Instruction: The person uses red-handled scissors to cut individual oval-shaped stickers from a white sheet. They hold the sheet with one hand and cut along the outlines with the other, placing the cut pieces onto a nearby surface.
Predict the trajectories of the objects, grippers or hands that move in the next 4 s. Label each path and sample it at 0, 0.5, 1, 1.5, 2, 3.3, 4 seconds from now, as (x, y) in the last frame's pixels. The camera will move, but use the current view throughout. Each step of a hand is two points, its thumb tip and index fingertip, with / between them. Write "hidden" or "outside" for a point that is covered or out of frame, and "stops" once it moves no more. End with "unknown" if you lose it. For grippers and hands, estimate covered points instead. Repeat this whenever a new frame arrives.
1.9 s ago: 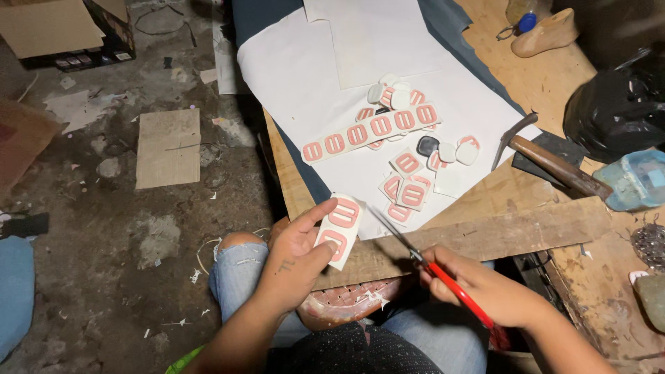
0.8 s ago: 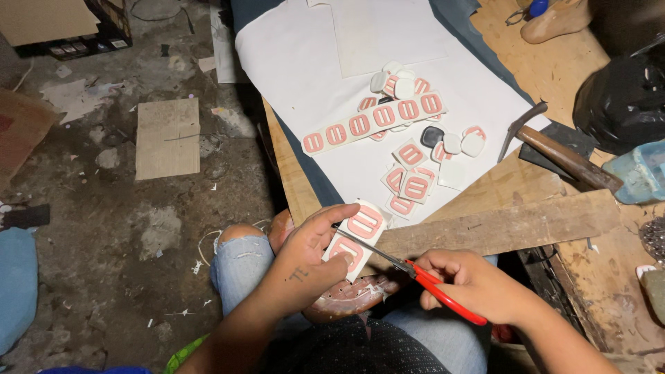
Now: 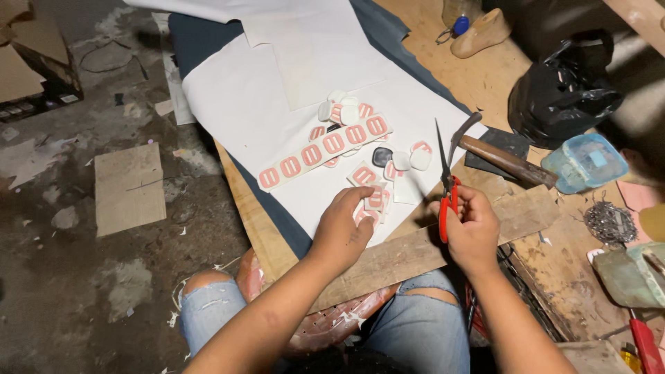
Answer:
red-handled scissors: (448, 187) (460, 190) (456, 189) (459, 189) (454, 184) (375, 294) (375, 272)
long sticker strip: (323, 152) (323, 152) (323, 152) (332, 147) (310, 174) (314, 244) (322, 234)
left hand: (366, 221)/(367, 194) (405, 203)/(407, 179) (387, 207)/(391, 192) (294, 182)/(291, 148) (288, 196)/(293, 173) (314, 286)/(323, 231) (330, 280)/(322, 225)
right hand: (438, 205)/(449, 190) (446, 206)/(457, 194) (442, 208)/(454, 195) (445, 208)/(457, 194) (440, 205)/(453, 190) (378, 320)/(370, 299) (365, 304)/(366, 272)

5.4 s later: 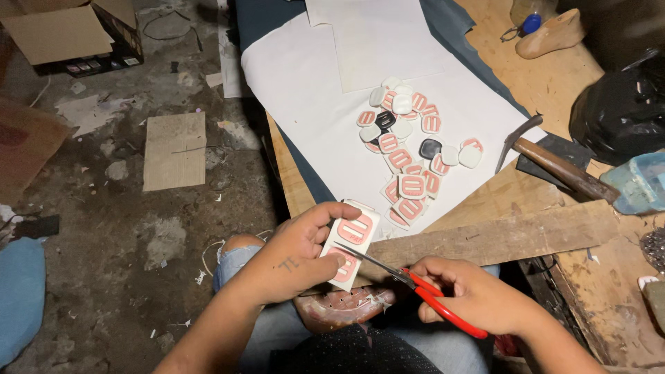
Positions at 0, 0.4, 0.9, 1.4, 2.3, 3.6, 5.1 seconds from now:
red-handled scissors: (409, 277) (410, 277) (406, 286) (408, 289) (406, 280) (411, 276) (448, 174)
long sticker strip: (348, 239) (352, 241) (357, 239) (353, 242) (347, 214) (348, 231) (333, 209)
cut pink oval sticker: hidden hidden hidden hidden (338, 259) (411, 178) (411, 178)
left hand: (341, 262)/(358, 216) (341, 267)/(360, 220) (342, 273)/(365, 221) (339, 274)/(364, 221) (338, 259)/(350, 203) (340, 256)/(353, 207) (330, 219)/(330, 206)
right hand: (419, 314)/(408, 287) (421, 303)/(414, 292) (427, 329)/(406, 298) (422, 314)/(407, 301) (415, 306)/(420, 294) (418, 315)/(410, 285) (427, 201)/(437, 190)

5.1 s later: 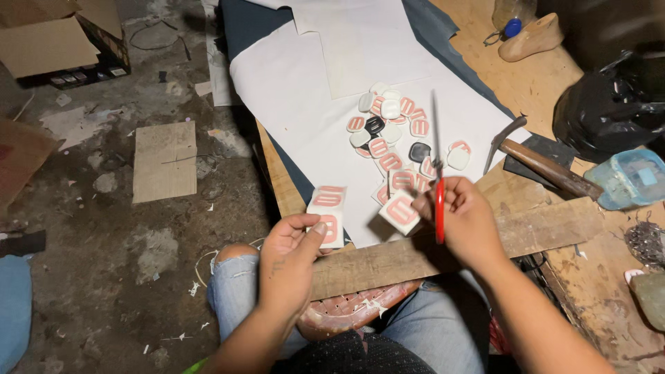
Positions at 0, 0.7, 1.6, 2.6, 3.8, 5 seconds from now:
red-handled scissors: (439, 177) (411, 277) (402, 281) (449, 174) (398, 276) (431, 167)
long sticker strip: (326, 215) (332, 227) (344, 239) (328, 226) (343, 247) hidden
cut pink oval sticker: (401, 212) (404, 189) (404, 189) hidden hidden hidden
left hand: (323, 226)/(323, 212) (326, 254)/(333, 210) (335, 270)/(347, 222) (320, 233)/(324, 212) (336, 267)/(350, 224) (315, 246)/(308, 229)
right hand: (418, 204)/(429, 193) (419, 310)/(407, 285) (415, 304)/(412, 300) (441, 203)/(449, 198) (409, 303)/(396, 287) (414, 195)/(429, 186)

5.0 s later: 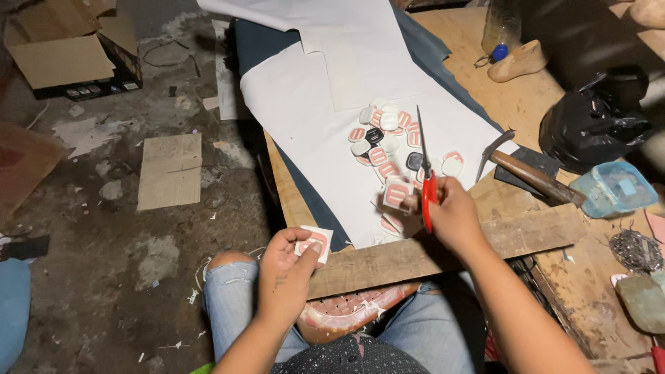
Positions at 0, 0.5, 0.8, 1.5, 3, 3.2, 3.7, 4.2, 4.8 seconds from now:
red-handled scissors: (427, 175) (350, 289) (349, 291) (360, 293) (355, 296) (355, 293) (365, 296) (374, 294) (367, 299)
cut pink oval sticker: (314, 243) (303, 262) (305, 266) (298, 270) (306, 270) (313, 272) (310, 274) (314, 275) (322, 283)
left hand: (317, 245)/(311, 230) (303, 258)/(299, 241) (304, 262)/(292, 241) (302, 266)/(289, 236) (310, 267)/(321, 260) (316, 271)/(328, 267) (316, 275)/(327, 272) (323, 279)/(324, 268) (329, 288)/(334, 275)
right hand: (411, 201)/(425, 193) (351, 307)/(346, 293) (345, 311)/(342, 300) (365, 314)/(363, 309) (352, 316)/(349, 304) (353, 314)/(349, 298) (365, 319)/(362, 309) (372, 314)/(368, 303) (365, 322)/(362, 311)

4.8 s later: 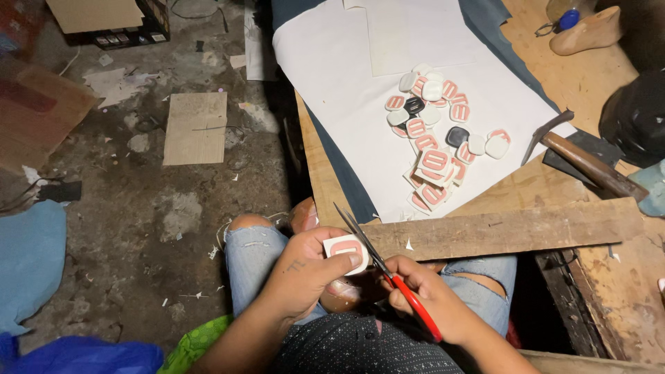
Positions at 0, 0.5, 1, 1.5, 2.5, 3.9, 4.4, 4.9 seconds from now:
red-handled scissors: (390, 274) (396, 278) (389, 273) (390, 274) (428, 262) (456, 139) (409, 231) (392, 263)
cut pink oval sticker: (346, 253) (341, 250) (348, 250) (350, 257) (393, 159) stops
cut pink oval sticker: (433, 162) (433, 162) (433, 162) (433, 162) (433, 162) hidden (383, 240) (362, 237)
left hand: (354, 259)/(359, 247) (345, 259)/(360, 246) (352, 256)/(359, 243) (354, 262)/(360, 253) (372, 160)/(356, 153) (328, 227)/(325, 212) (386, 239)/(390, 237) (359, 230)/(372, 234)
right hand: (387, 296)/(383, 285) (399, 301)/(394, 290) (389, 295)/(385, 285) (387, 297)/(385, 285) (434, 275)/(413, 274) (443, 165)/(464, 156) (397, 260)/(405, 237) (389, 279)/(381, 267)

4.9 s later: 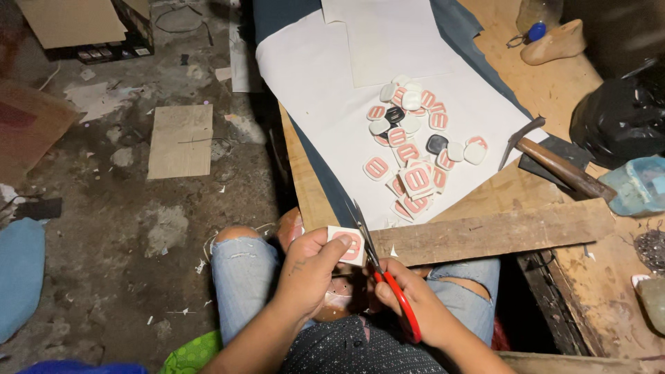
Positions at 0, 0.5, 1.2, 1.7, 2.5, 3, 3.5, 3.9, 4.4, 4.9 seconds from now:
red-handled scissors: (378, 270) (381, 272) (380, 279) (386, 284) (385, 287) (381, 281) (385, 280) (386, 284) (382, 281) (395, 281)
cut pink oval sticker: (346, 245) (344, 245) (341, 261) (338, 257) (334, 246) (338, 251) (339, 250) (338, 246) (343, 254) (345, 250)
left hand: (345, 238)/(358, 242) (344, 241)/(357, 240) (349, 260)/(352, 255) (344, 261)/(352, 258) (338, 250)/(341, 235) (345, 257)/(356, 248) (340, 258)/(353, 247) (338, 255)/(346, 240) (344, 264)/(353, 246) (340, 259)/(353, 245)
right hand: (376, 287)/(368, 274) (379, 288)/(370, 281) (376, 301)/(375, 290) (386, 305)/(379, 294) (384, 303)/(382, 300) (376, 300)/(373, 289) (384, 298)/(380, 291) (382, 303)/(383, 298) (377, 300)/(375, 290) (395, 299)/(397, 295)

